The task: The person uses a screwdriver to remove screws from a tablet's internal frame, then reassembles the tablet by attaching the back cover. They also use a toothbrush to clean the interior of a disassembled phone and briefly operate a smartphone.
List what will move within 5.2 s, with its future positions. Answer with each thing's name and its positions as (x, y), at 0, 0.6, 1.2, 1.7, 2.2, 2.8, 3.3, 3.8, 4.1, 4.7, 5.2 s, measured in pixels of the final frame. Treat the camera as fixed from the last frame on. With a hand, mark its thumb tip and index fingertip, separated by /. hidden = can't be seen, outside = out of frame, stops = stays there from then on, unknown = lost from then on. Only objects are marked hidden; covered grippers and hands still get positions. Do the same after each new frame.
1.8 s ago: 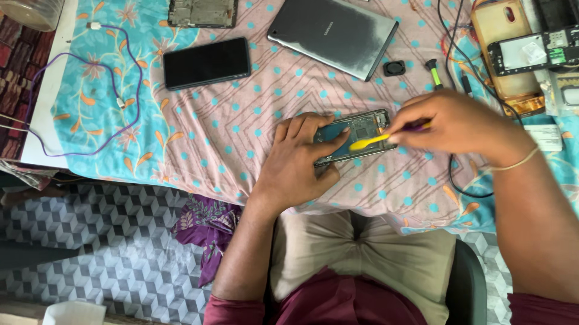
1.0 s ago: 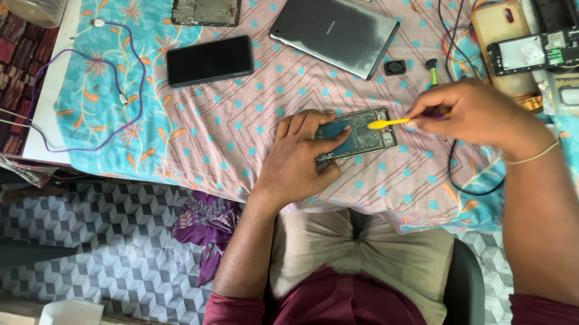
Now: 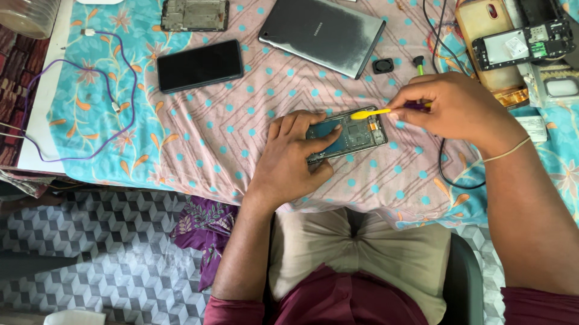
yellow and purple toothbrush: (391, 110) (395, 124) (398, 131) (401, 125) (402, 123) (404, 128) (402, 128) (404, 64) (394, 74) (382, 77) (382, 84)
left hand: (323, 166)/(337, 132) (323, 165)/(338, 132) (322, 166)/(337, 133) (322, 166)/(338, 132) (325, 164)/(338, 133) (331, 160)/(337, 132) (332, 160)/(338, 132) (327, 161)/(331, 131) (328, 161)/(331, 131) (329, 161)/(333, 131) (291, 136)/(281, 91)
right hand: (396, 123)/(391, 113) (401, 135)/(395, 123) (403, 135)/(398, 125) (407, 133)/(401, 123) (407, 132)/(403, 122) (404, 138)/(405, 131) (406, 134)/(401, 125) (413, 80)/(413, 68) (397, 80)/(394, 67) (401, 86)/(390, 74) (396, 96)/(392, 79)

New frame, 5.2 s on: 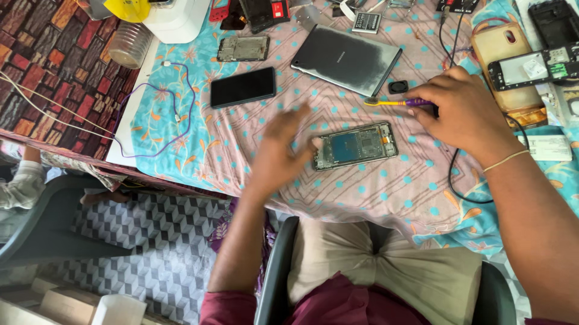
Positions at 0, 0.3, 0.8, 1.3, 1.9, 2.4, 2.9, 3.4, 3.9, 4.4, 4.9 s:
black smartphone: (242, 87) (247, 93) (250, 99) (329, 44) (407, 63) (413, 61) (413, 63) (410, 63) (412, 63) (404, 66) (392, 71)
left hand: (313, 145)/(306, 106) (260, 111)/(241, 72) (252, 123)/(241, 89) (337, 79)/(309, 31) (381, 57)/(394, 48) (375, 57)/(399, 42) (374, 53)/(400, 38) (368, 51)/(397, 37) (388, 67)/(391, 41) (395, 71)/(385, 50) (375, 55)/(380, 60)
right hand: (415, 114)/(411, 99) (413, 114)/(409, 98) (415, 115)/(413, 98) (397, 117)/(393, 90) (405, 110)/(426, 53) (407, 108)/(429, 51) (409, 111)/(429, 53) (417, 106)/(429, 53) (427, 97)/(427, 51) (396, 112)/(420, 55) (392, 119)/(410, 62)

